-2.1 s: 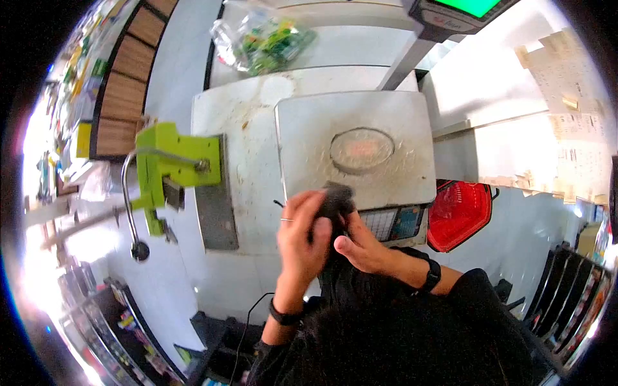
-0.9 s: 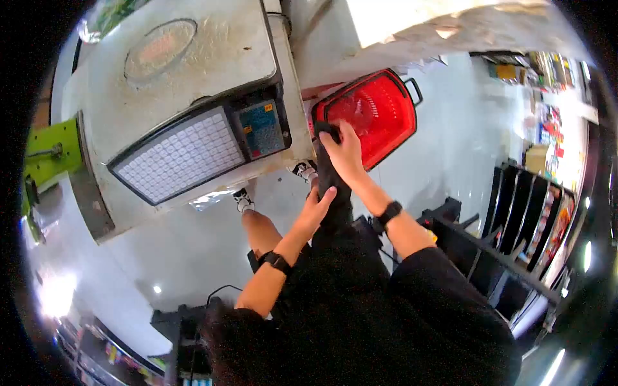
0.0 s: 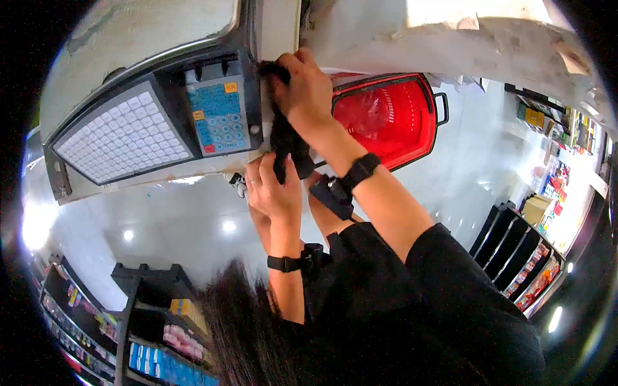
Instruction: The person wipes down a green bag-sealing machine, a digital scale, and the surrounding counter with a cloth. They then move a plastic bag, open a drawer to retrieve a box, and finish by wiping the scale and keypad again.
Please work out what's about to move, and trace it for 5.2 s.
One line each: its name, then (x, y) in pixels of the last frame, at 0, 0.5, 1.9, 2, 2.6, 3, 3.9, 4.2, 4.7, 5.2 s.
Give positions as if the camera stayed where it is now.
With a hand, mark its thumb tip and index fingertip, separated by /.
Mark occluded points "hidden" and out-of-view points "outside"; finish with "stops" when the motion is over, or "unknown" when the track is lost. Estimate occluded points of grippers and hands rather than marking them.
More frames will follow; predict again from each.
black cloth: (287, 135) (292, 119) (294, 119) (287, 133) (284, 172) (275, 182) (280, 189) (285, 167) (212, 183) (257, 188)
left hand: (282, 163)/(268, 159) (287, 151)/(276, 142) (296, 153)/(284, 145) (288, 171)/(274, 164) (277, 185)/(262, 176) (280, 196)/(267, 189) (279, 208)/(268, 201) (270, 172)/(257, 163) (196, 187)/(183, 182) (242, 186)/(232, 174)
right hand: (274, 92)/(277, 83) (285, 72)/(290, 61) (284, 66)/(290, 56) (285, 108)/(287, 96) (285, 150)/(284, 137) (281, 161)/(280, 149) (289, 177)/(290, 164) (301, 135)/(307, 120) (213, 182)/(213, 158) (272, 168)/(278, 142)

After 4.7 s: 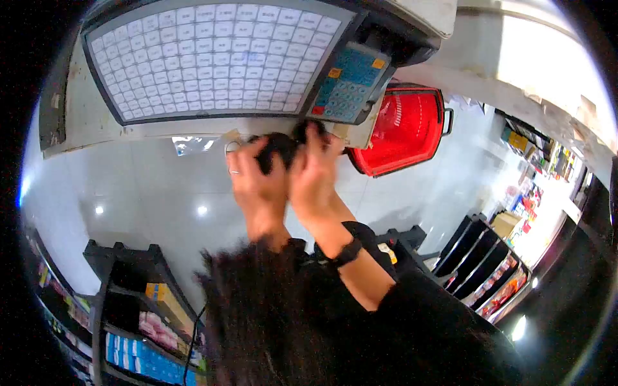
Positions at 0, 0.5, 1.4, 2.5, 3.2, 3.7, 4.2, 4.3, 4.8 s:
black cloth: (283, 145) (329, 158) (288, 157) (325, 156) (337, 138) (322, 142) (306, 140) (347, 141) (312, 137)
left hand: (254, 147)/(242, 138) (312, 154)/(309, 139) (260, 155)/(253, 142) (313, 130)/(305, 121) (348, 137)/(347, 129) (328, 134)/(327, 128) (313, 132)/(314, 126) (347, 136)/(348, 130) (317, 132)/(318, 126)
right hand: (287, 144)/(294, 118) (346, 142)/(358, 120) (292, 153)/(303, 122) (353, 144)/(350, 139) (362, 144)/(369, 142) (339, 140)/(341, 138) (325, 137)/(332, 137) (355, 143)/(357, 140) (335, 138)/(338, 137)

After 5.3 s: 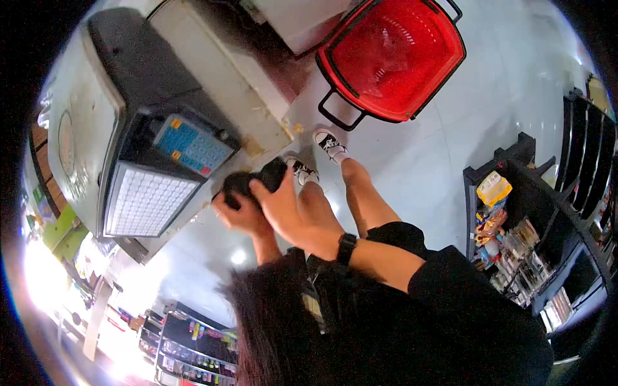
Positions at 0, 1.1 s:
black cloth: (251, 183) (278, 166)
left hand: (233, 191)/(224, 192) (272, 168)/(259, 164)
right hand: (256, 182)/(282, 167) (259, 96)/(261, 88)

